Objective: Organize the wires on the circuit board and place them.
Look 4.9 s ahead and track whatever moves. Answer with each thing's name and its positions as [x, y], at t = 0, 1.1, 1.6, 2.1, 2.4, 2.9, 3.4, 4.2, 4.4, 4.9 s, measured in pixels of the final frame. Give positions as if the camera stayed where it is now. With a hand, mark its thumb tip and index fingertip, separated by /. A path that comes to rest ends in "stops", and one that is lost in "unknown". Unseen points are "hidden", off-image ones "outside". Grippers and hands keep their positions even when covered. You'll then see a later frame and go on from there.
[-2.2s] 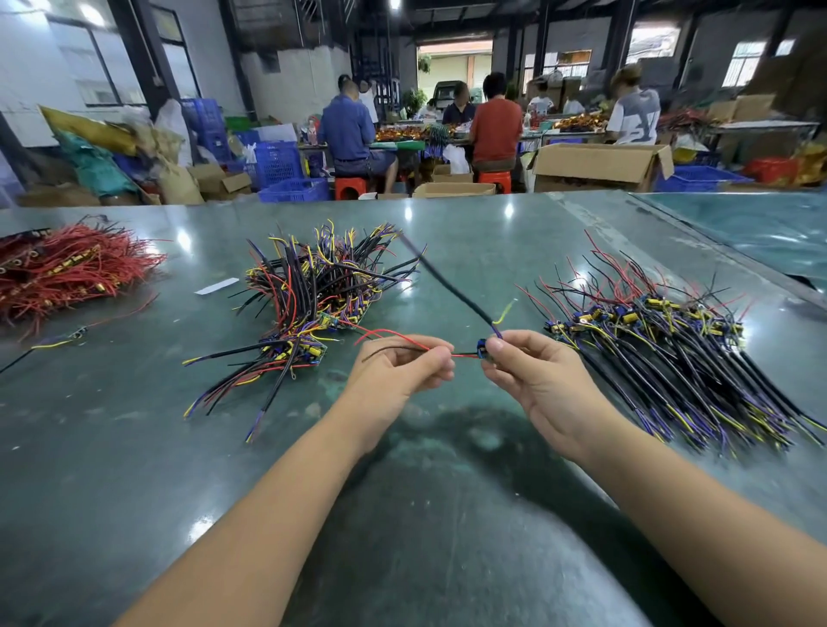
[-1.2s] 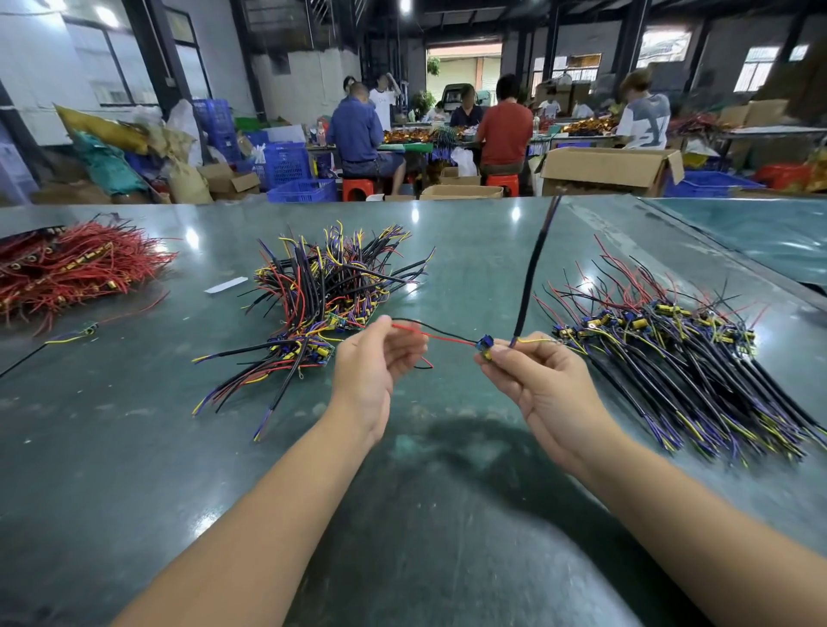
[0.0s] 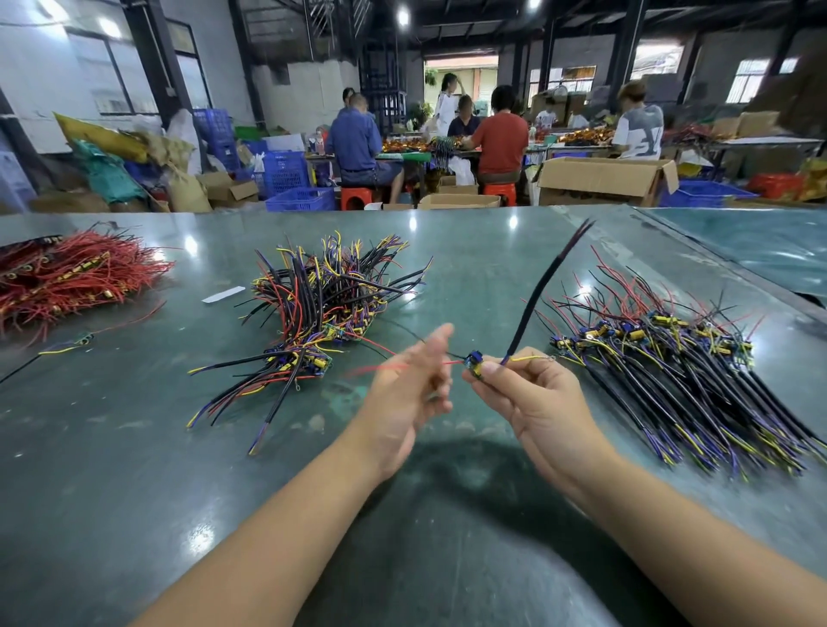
small circuit board with red, black and sleeved wires: [474, 361] [469, 385] [466, 389] [443, 379] [449, 369] stops
left hand: [447, 327]/[459, 333] [356, 326]/[396, 343] [465, 374]/[479, 361] [457, 382]/[456, 366] [457, 374]/[458, 351] [442, 357]/[442, 340] [435, 358]/[437, 353] [435, 355]/[437, 347] stops
right hand: [485, 370]/[500, 374] [482, 394]/[485, 395] [473, 392]/[466, 385] [471, 370]/[478, 360] [486, 368]/[484, 363] [481, 378]/[484, 373] [476, 368]/[479, 370] [473, 375]/[479, 384] [476, 379]/[479, 384] [480, 377]/[479, 379]

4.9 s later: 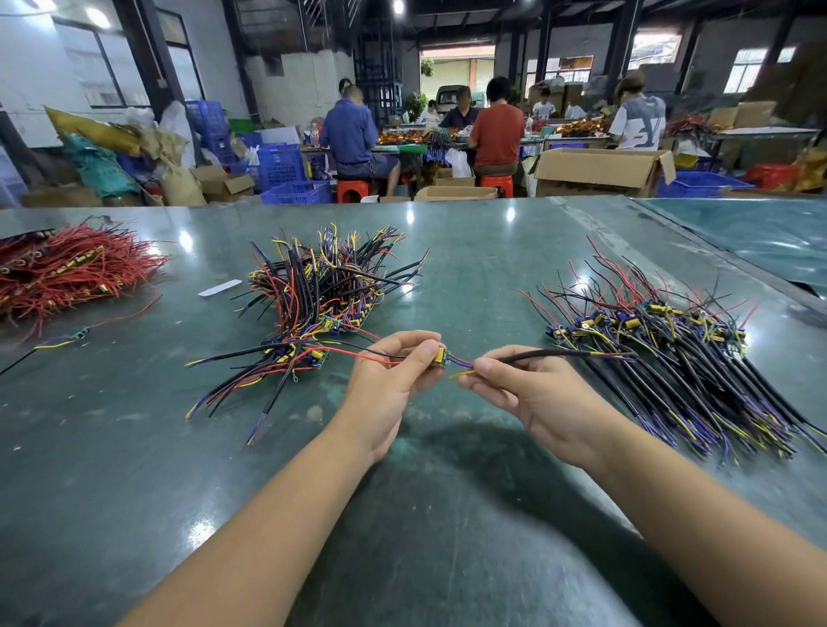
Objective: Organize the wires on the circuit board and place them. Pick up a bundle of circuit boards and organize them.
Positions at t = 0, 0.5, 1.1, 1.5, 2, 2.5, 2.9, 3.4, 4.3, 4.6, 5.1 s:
small circuit board with red, black and sleeved wires: [441, 356] [443, 365] [432, 360] [425, 360] [410, 347] [410, 345] [556, 231] [579, 327] hidden hidden hidden
small circuit board with red, black and sleeved wires: hidden hidden hidden hidden hidden hidden hidden [298, 339] [327, 276] [372, 335] [405, 352]
left hand: [434, 345]/[440, 338] [447, 357]/[449, 352] [448, 366]/[442, 354] [438, 367]/[434, 355] [420, 353]/[417, 339] [420, 354]/[419, 337] [418, 330]/[425, 316] [310, 334]/[311, 318] [313, 291]/[311, 276] [386, 336]/[390, 338] [424, 363]/[425, 368]
right hand: [478, 366]/[476, 368] [479, 366]/[479, 367] [504, 335]/[507, 336] [569, 323]/[552, 333] [559, 306]/[531, 332] [482, 378]/[453, 350] [594, 293]/[590, 267] [575, 347]/[570, 326] [515, 364]/[497, 342] [488, 383]/[466, 373] [446, 399]/[441, 399]

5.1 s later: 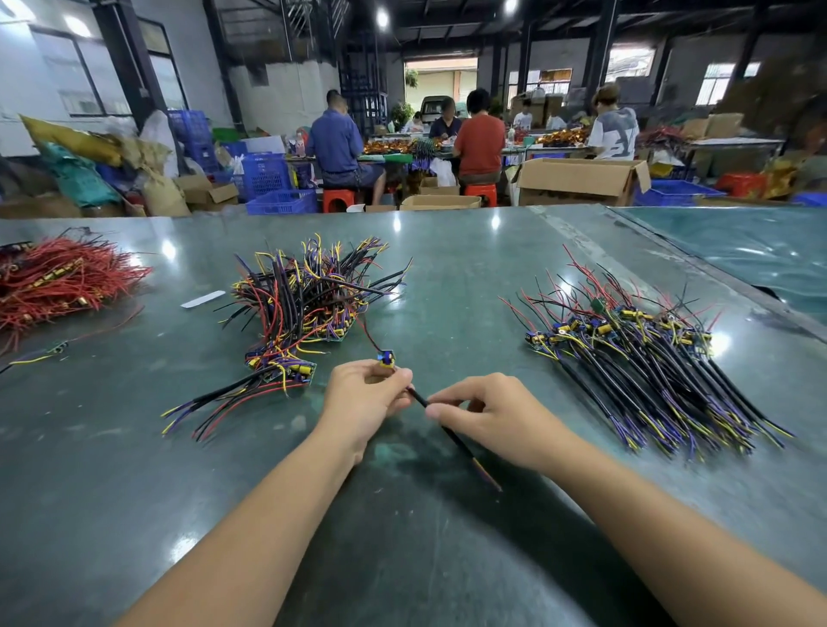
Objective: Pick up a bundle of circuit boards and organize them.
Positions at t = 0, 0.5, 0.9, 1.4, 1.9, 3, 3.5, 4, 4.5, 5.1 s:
small circuit board with red, black and sleeved wires: [388, 361] [412, 384] [429, 379] [434, 385] [418, 366] [418, 386] [414, 381] [416, 376] [423, 380] [429, 386]
left hand: [407, 371]/[408, 376] [439, 386]/[439, 397] [416, 353]/[443, 368] [312, 316]/[350, 330] [406, 354]/[423, 358] [424, 357]/[424, 375] [416, 353]/[420, 372] [418, 352]/[426, 359] [418, 353]/[433, 363] [434, 378]/[439, 379]
right hand: [427, 406]/[424, 406] [470, 403]/[439, 386] [448, 389]/[456, 413] [457, 394]/[463, 415] [458, 384]/[443, 398] [455, 396]/[448, 389] [450, 387]/[439, 367] [447, 379]/[439, 377] [453, 393]/[449, 394] [450, 393]/[446, 400]

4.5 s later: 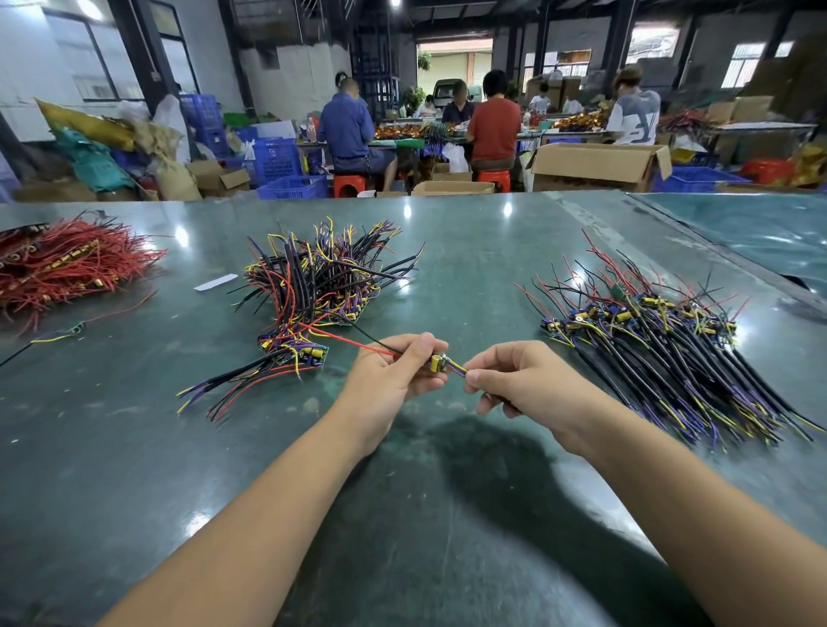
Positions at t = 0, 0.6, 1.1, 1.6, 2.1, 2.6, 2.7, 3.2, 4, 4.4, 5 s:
small circuit board with red, black and sleeved wires: [437, 363] [443, 369] [417, 350] [396, 343] [362, 324] [345, 316] [352, 321] [369, 335] [426, 353] [438, 345] [446, 349]
left hand: [431, 336]/[447, 347] [448, 361]/[453, 363] [425, 343]/[427, 344] [401, 340]/[402, 337] [366, 320]/[367, 317] [351, 311]/[354, 309] [359, 316]/[362, 312] [375, 328]/[375, 327] [430, 337]/[438, 342] [411, 327]/[430, 344] [405, 330]/[412, 358]
right hand: [466, 377]/[463, 378] [464, 377]/[460, 385] [462, 367]/[477, 403] [472, 364]/[503, 381] [476, 365]/[498, 379] [488, 347]/[477, 357] [485, 345]/[474, 357] [498, 332]/[505, 299] [454, 367]/[454, 390] [482, 349]/[470, 368] [474, 355]/[494, 380]

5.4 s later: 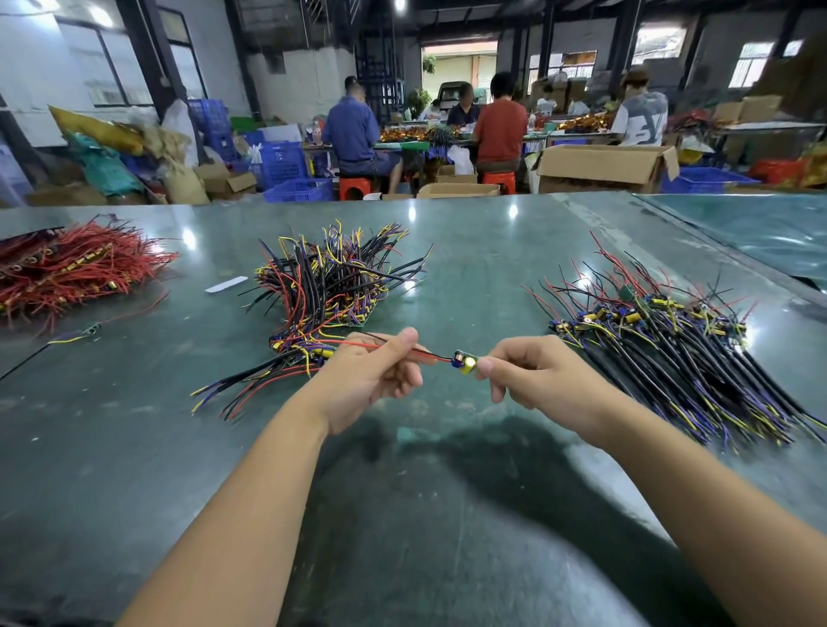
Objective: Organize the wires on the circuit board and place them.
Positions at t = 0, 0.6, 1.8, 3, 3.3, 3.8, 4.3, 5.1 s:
small circuit board with red, black and sleeved wires: [464, 362] [463, 359] [430, 365] [405, 368] [400, 365] [390, 355] [406, 341] [589, 311]
left hand: [417, 332]/[439, 360] [365, 300]/[407, 345] [449, 363]/[449, 372] [428, 367]/[433, 376] [420, 362]/[425, 373] [407, 354]/[413, 357] [413, 338]/[423, 332] [319, 348]/[320, 336]
right hand: [477, 360]/[482, 386] [487, 363]/[483, 382] [465, 378]/[465, 400] [492, 382]/[493, 398] [497, 375]/[505, 397] [485, 355]/[495, 385] [461, 371]/[445, 352] [586, 325]/[571, 310]

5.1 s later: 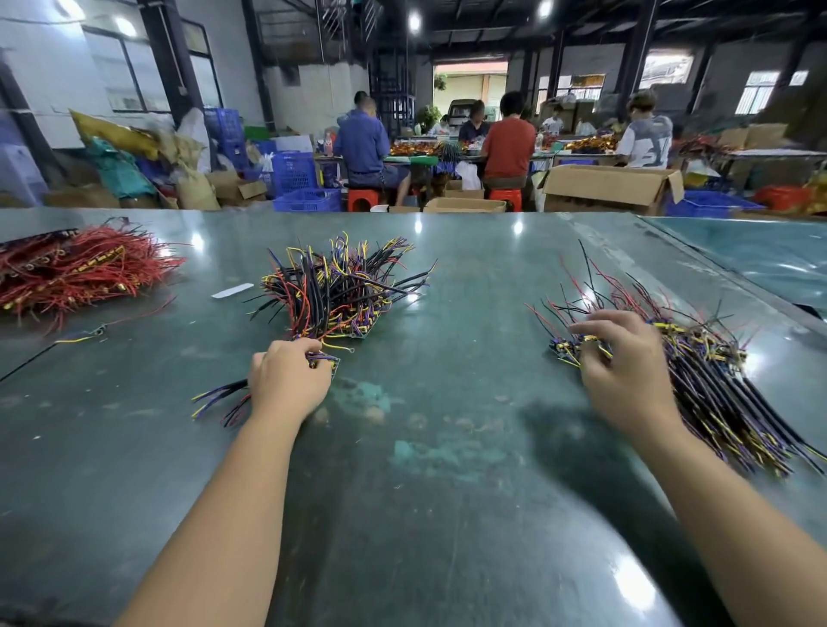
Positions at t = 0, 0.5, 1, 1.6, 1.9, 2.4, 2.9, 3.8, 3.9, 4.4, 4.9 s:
small circuit board with red, black and sleeved wires: [323, 361] [338, 330] [312, 274] [449, 379] [467, 386] [465, 381] [480, 374] [479, 385] [479, 390] [509, 367] [501, 376]
small circuit board with red, black and sleeved wires: [310, 359] [325, 333] [301, 279] [440, 384] [454, 390] [450, 387] [462, 372] [455, 382] [448, 388] [349, 343] [253, 312]
left hand: [321, 357]/[322, 345] [345, 327]/[345, 323] [313, 280]/[306, 255] [450, 377]/[454, 364] [466, 381]/[472, 371] [453, 382]/[475, 366] [469, 383]/[473, 356] [471, 381]/[488, 377] [466, 380]/[487, 378] [373, 339]/[379, 337] [263, 317]/[254, 314]
right hand: [587, 344]/[572, 329] [509, 385]/[483, 391] [502, 387]/[474, 394] [465, 369]/[455, 360] [470, 373]/[464, 360] [469, 383]/[457, 362] [488, 373]/[483, 358] [483, 380]/[471, 377] [484, 381]/[472, 378] [503, 353]/[505, 349] [496, 360]/[495, 364]

